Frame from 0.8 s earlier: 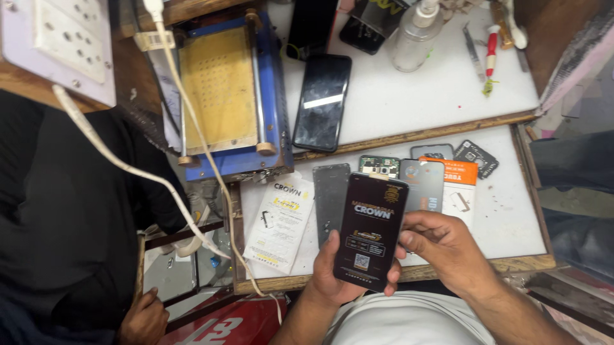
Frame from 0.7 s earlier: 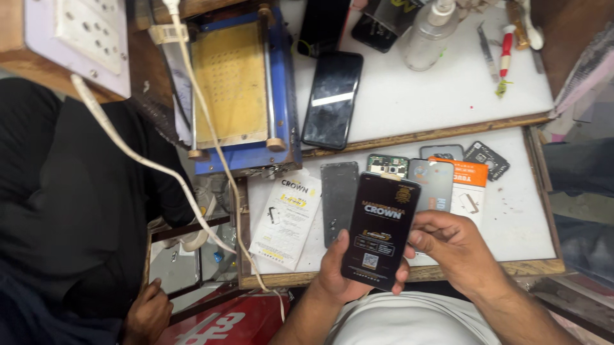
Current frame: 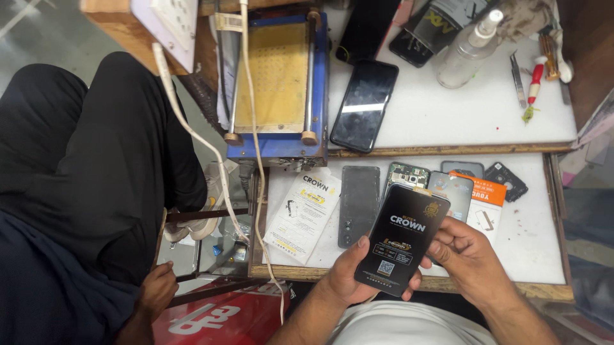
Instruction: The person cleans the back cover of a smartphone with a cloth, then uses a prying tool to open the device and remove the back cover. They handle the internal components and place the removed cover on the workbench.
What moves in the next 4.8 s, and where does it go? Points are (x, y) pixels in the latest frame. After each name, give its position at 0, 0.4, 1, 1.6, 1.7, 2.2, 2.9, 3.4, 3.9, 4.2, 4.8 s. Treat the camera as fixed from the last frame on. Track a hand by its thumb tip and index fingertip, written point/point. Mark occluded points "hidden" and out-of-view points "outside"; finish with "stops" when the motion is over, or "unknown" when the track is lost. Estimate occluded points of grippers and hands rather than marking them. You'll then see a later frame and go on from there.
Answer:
black phone screen with CROWN label: (401, 241) (403, 245) (438, 221) (430, 212) (422, 211) (398, 239) (307, 216) (312, 215) (313, 211) (315, 212) (312, 207)
left hand: (360, 234)/(413, 236) (355, 241)/(400, 230) (394, 260)/(396, 238) (401, 249)/(392, 225) (391, 249)/(385, 227) (387, 257)/(383, 231) (294, 231)/(279, 218) (295, 233)/(279, 218) (329, 230)/(305, 195) (329, 231)/(306, 196) (323, 226)/(301, 191)
right hand: (429, 243)/(415, 224) (435, 227)/(428, 204) (473, 211)/(457, 179) (453, 207)/(436, 196) (445, 208)/(434, 191) (410, 232)/(401, 221) (462, 264)/(451, 260) (432, 282)/(429, 273) (439, 278)/(442, 258) (446, 279)/(455, 254) (442, 283)/(452, 267)

